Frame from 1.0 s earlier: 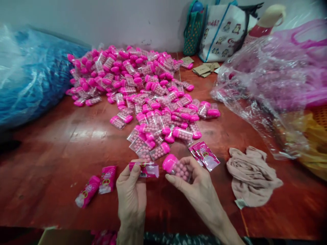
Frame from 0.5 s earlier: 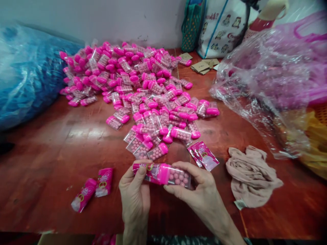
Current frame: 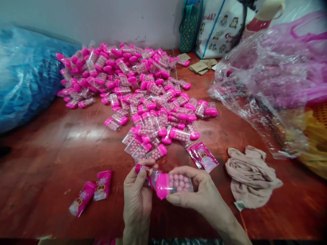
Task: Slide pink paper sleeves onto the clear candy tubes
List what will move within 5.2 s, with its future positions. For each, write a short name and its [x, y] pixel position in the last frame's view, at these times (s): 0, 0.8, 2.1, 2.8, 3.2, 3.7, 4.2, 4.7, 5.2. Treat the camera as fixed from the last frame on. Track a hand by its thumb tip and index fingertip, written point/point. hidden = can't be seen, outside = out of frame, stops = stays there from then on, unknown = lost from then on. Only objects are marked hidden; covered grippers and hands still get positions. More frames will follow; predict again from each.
pink printed sleeve: [149, 176] [150, 175] [149, 171] [149, 164] [152, 160] [158, 159] [163, 160] [161, 164] [159, 154]
clear candy tube with pink cap: [174, 185] [176, 177] [174, 171] [174, 170] [177, 171] [182, 178] [182, 181] [177, 183] [171, 175]
left hand: [146, 168]/[149, 164] [149, 173]/[155, 166] [155, 174]/[157, 174] [151, 169]/[138, 154] [161, 162]/[161, 155] [170, 169]/[170, 168] [174, 171]/[176, 163] [176, 171]/[181, 168] [165, 165]/[168, 162]
right hand: [168, 199]/[168, 179] [168, 188]/[172, 174] [168, 178]/[172, 166] [168, 177]/[173, 162] [169, 178]/[176, 163] [171, 186]/[179, 171] [171, 189]/[171, 174] [166, 189]/[166, 182] [171, 190]/[167, 180]

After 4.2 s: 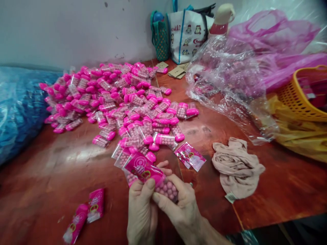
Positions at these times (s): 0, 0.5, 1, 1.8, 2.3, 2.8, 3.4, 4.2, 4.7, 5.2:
pink printed sleeve: [143, 169] [142, 174] [141, 164] [149, 163] [147, 160] [142, 165] [138, 171] [141, 165] [137, 169] [142, 167]
clear candy tube with pink cap: [165, 186] [163, 189] [156, 182] [160, 181] [159, 174] [155, 177] [155, 180] [156, 176] [154, 182] [155, 179]
left hand: [154, 178]/[157, 170] [157, 178]/[162, 173] [148, 173]/[152, 169] [150, 176]/[157, 167] [150, 171]/[152, 164] [133, 171]/[133, 159] [137, 174]/[130, 176] [148, 176]/[147, 176] [146, 174]/[150, 171] [143, 173]/[153, 167]
right hand: [153, 197]/[153, 181] [151, 197]/[152, 190] [156, 197]/[152, 188] [159, 188]/[158, 188] [158, 179]/[157, 187] [158, 181]/[158, 190] [156, 183]/[161, 192] [157, 178]/[161, 189] [154, 187]/[152, 187] [154, 184]/[152, 183]

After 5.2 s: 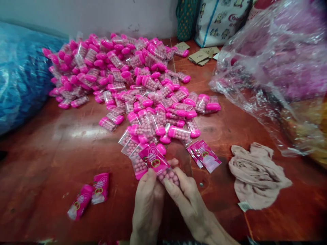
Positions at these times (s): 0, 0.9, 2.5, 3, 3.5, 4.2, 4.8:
pink printed sleeve: [154, 159] [162, 156] [162, 175] hidden hidden hidden hidden
clear candy tube with pink cap: [167, 175] [173, 171] [167, 182] hidden hidden hidden hidden
clear candy tube with pink cap: [139, 167] [139, 167] [139, 167] [139, 167] [139, 167] [139, 167] [146, 175]
left hand: [155, 167]/[167, 161] [166, 174]/[170, 164] [166, 182]/[171, 168] unknown
right hand: [167, 181]/[163, 177] [173, 180]/[170, 174] [167, 189]/[166, 202] [198, 182]/[195, 179] [254, 178]/[249, 171] [268, 165]/[259, 168] [209, 160]/[207, 159]

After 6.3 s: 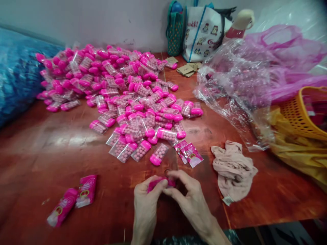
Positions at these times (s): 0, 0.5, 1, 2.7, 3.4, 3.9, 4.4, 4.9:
clear candy tube with pink cap: [159, 154] [159, 154] [159, 154] [154, 199] [160, 209] [188, 176] [185, 178] [182, 177]
pink printed sleeve: [160, 184] [156, 186] [158, 185] [153, 169] [162, 176] [161, 171] [163, 171] [159, 161]
left hand: [166, 181]/[164, 183] [163, 181]/[162, 169] [153, 176]/[153, 185] [148, 160]/[144, 166] [155, 169]/[152, 176] [153, 163]/[152, 167] [156, 162]/[154, 166] [163, 162]/[163, 157]
right hand: [169, 186]/[168, 177] [169, 182]/[167, 194] [163, 186]/[166, 191] [151, 216]/[150, 198] [154, 218]/[157, 217] [186, 175]/[183, 182] [180, 175]/[179, 185] [178, 179]/[179, 169]

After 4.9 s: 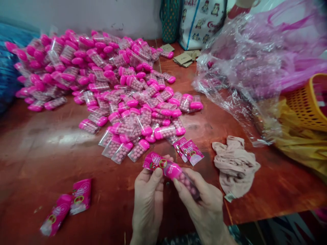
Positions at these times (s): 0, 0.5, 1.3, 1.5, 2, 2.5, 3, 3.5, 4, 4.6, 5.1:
clear candy tube with pink cap: [183, 180] [182, 178] [180, 177] [181, 179] [177, 183] [176, 189] [170, 191] [176, 198] [174, 207] [170, 202] [172, 186]
pink printed sleeve: [156, 163] [158, 163] [161, 161] [163, 158] [159, 168] [162, 171] [156, 175] [163, 179] [163, 186] [171, 172] [182, 170]
left hand: [161, 165]/[161, 159] [163, 166]/[163, 162] [170, 174]/[170, 166] [167, 171]/[171, 165] [167, 181]/[170, 169] [169, 183]/[172, 174] [162, 187]/[166, 176] [168, 198]/[170, 193] [170, 205]/[169, 199] [171, 194]/[173, 182] [177, 190]/[175, 183]
right hand: [178, 182]/[179, 172] [178, 178]/[177, 175] [177, 181]/[173, 181] [177, 182]/[174, 176] [172, 188]/[168, 186] [173, 194]/[173, 198] [167, 197]/[168, 203] [175, 202]/[173, 206] [173, 210]/[170, 215] [176, 186]/[173, 183] [174, 184]/[172, 182]

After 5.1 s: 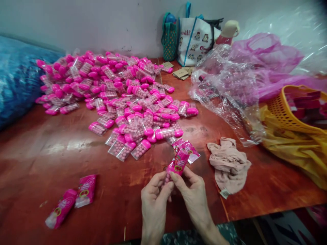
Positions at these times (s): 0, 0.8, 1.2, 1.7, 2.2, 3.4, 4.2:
clear candy tube with pink cap: [170, 176] [179, 176] [185, 176] [188, 175] [183, 172] [180, 174] [170, 173]
pink printed sleeve: [179, 162] [191, 161] [194, 164] [196, 164] [185, 162] [182, 166] [168, 168]
left hand: [175, 181]/[173, 175] [185, 182]/[183, 175] [188, 185]/[185, 178] [187, 181]/[189, 180] [181, 177]/[185, 179] [184, 177]/[179, 169] [170, 164]/[173, 168]
right hand: [172, 173]/[171, 173] [181, 167]/[178, 169] [182, 166]/[182, 177] [183, 166]/[185, 176] [177, 173]/[172, 175] [178, 170]/[174, 172] [166, 187]/[166, 166]

